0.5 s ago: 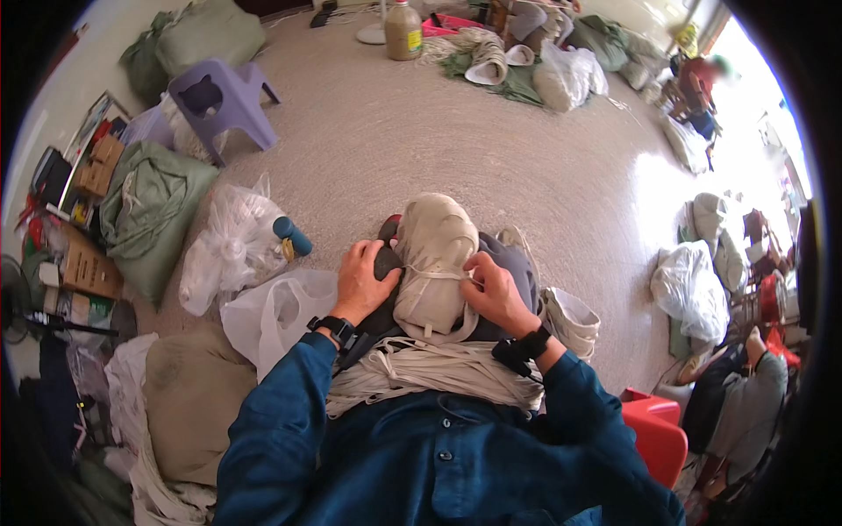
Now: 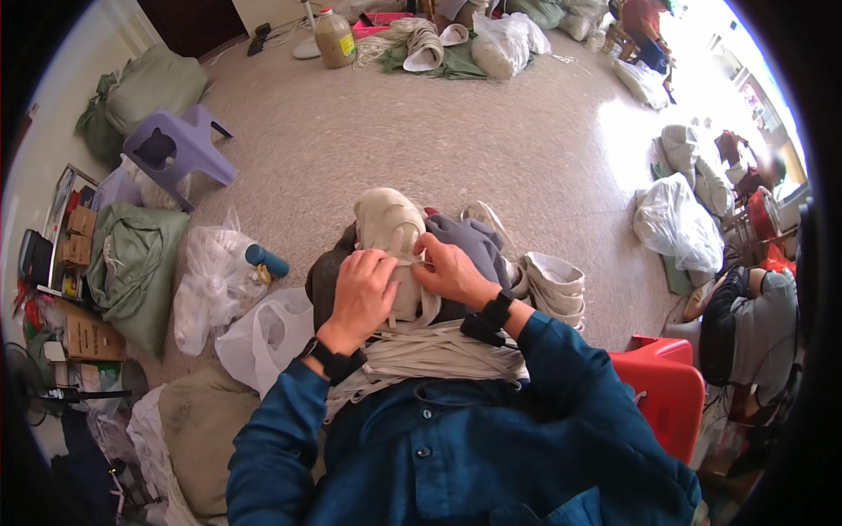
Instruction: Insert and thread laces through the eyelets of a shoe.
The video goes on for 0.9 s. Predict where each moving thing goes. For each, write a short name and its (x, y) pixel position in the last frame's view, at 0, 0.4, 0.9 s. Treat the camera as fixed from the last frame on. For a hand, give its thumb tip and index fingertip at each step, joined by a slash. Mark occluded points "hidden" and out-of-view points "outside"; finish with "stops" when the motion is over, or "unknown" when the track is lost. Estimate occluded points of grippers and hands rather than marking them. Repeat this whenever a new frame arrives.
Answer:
white flat shoelace: (405, 260) (354, 261) (391, 267)
left hand: (392, 278)/(393, 259) (270, 264)/(270, 263) (390, 307)/(394, 293)
right hand: (419, 267)/(423, 251) (420, 268)/(422, 252) (444, 302)/(436, 292)

